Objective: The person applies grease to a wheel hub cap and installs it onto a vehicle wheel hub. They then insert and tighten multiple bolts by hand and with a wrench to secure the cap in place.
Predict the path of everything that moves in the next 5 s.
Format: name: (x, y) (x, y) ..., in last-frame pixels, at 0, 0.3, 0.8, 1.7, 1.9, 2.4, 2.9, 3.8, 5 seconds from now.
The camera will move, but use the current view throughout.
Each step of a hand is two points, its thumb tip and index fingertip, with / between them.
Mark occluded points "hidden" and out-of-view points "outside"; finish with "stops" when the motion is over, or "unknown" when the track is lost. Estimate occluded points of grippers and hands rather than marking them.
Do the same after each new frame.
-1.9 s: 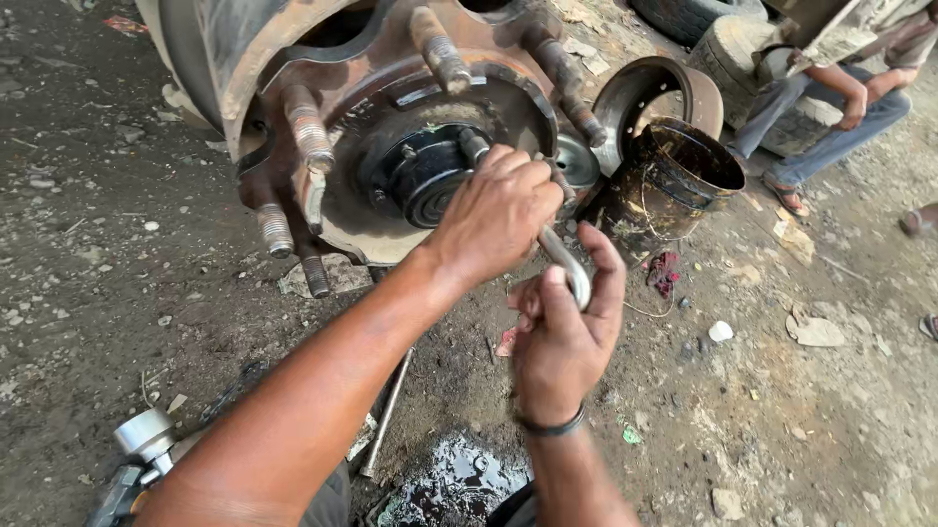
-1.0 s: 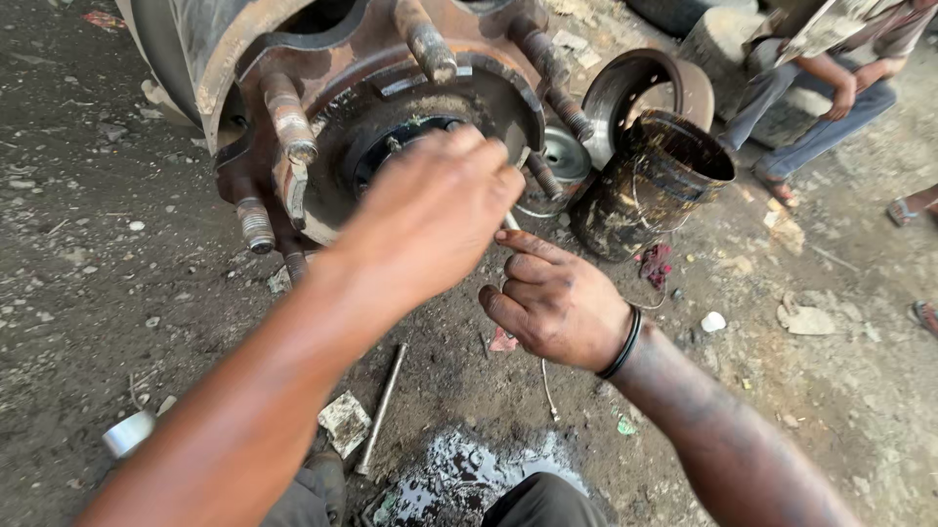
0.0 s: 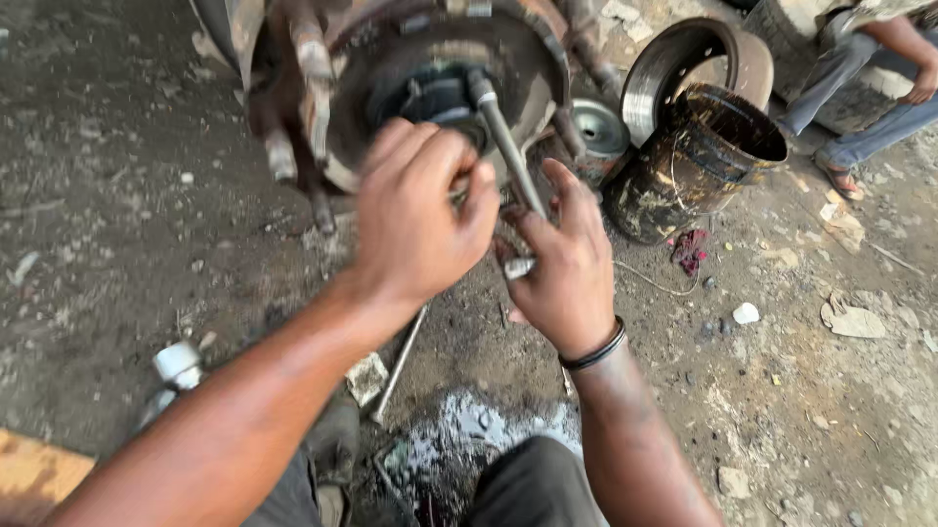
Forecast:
L-shaped metal socket wrench: (519, 179) (521, 217) (465, 245) (448, 226) (448, 239) (449, 239) (450, 243) (456, 238) (468, 236)
left hand: (481, 160)/(463, 171) (511, 214)/(531, 212) (471, 217)/(475, 232) (496, 269)/(516, 256) (459, 273)/(469, 276) (461, 279)/(467, 280) (452, 276)/(460, 281) (465, 278)/(477, 275) (531, 277)/(550, 246)
right hand: (503, 244)/(517, 221) (508, 287)/(521, 291) (457, 297)/(473, 308) (453, 262)/(478, 228) (506, 244)/(530, 206) (512, 246)/(534, 218) (528, 251)/(536, 228) (526, 227)/(556, 196) (484, 236)/(521, 202)

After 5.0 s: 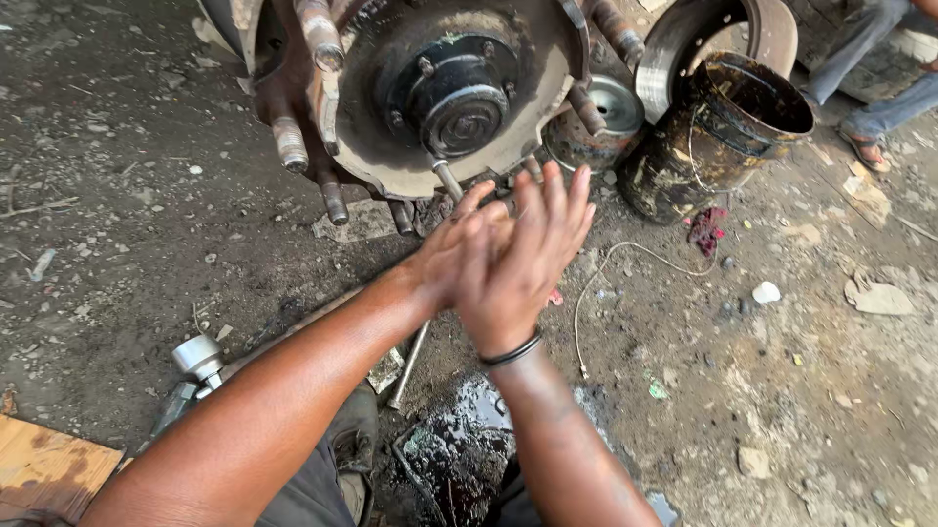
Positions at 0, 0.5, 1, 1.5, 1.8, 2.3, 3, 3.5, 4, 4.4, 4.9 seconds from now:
L-shaped metal socket wrench: (469, 217) (469, 228) (459, 229) (459, 234) (457, 226) (461, 222) (499, 229) (500, 215) (495, 212) (497, 220) (499, 220)
left hand: (534, 257)/(553, 225) (461, 232)/(474, 237) (462, 230)/(458, 230) (458, 228)/(453, 230) (452, 228)/(450, 227) (465, 220)/(455, 222) (508, 218)/(496, 208) (515, 214)/(500, 195) (535, 237)/(514, 253) (521, 237)/(516, 251) (539, 246)/(525, 251)
right hand: (486, 216)/(523, 180) (473, 317)/(472, 289) (426, 293)/(464, 309) (464, 277)/(479, 277) (465, 274)/(478, 276) (475, 270)/(478, 247) (520, 276)/(524, 244) (513, 246)/(513, 248) (519, 254)/(580, 220) (522, 257)/(590, 207) (485, 284)/(565, 240)

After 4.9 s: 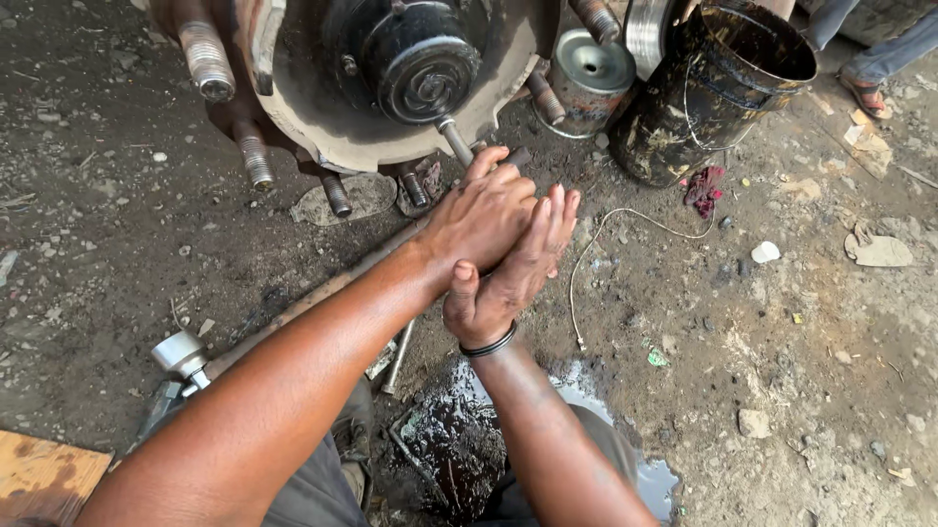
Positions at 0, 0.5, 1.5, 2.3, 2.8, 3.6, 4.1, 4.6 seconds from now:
L-shaped metal socket wrench: (487, 187) (482, 180) (489, 182) (490, 191) (486, 188) (483, 215) (479, 204) (474, 204)
left hand: (530, 213)/(516, 220) (520, 217)/(510, 215) (519, 214)/(526, 213) (540, 204)/(527, 211) (523, 205)/(517, 185) (486, 199)/(484, 203) (485, 189)/(482, 192) (494, 196)/(480, 198)
right hand: (471, 255)/(556, 203) (491, 200)/(533, 160) (561, 138)/(593, 107) (508, 185)/(545, 149) (526, 169)/(572, 131) (489, 285)/(480, 265) (467, 261)/(481, 269) (456, 254)/(482, 272)

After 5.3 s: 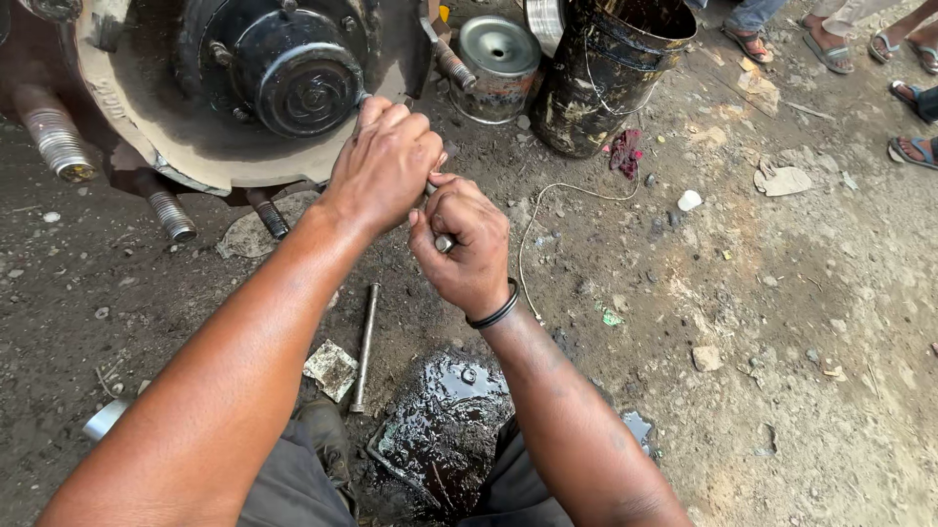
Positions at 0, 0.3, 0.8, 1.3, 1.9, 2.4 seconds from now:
L-shaped metal socket wrench: (416, 173) (411, 164) (416, 162) (420, 164) (425, 156) (423, 157)
left hand: (429, 156)/(423, 159) (434, 147)/(417, 147) (448, 172)/(439, 181) (461, 181)/(452, 194) (451, 168)/(447, 190) (472, 161)/(452, 189)
right hand: (415, 213)/(445, 238) (399, 210)/(434, 230) (494, 150)/(483, 146) (500, 100)/(509, 68) (531, 140)/(521, 99) (493, 164)/(523, 124)

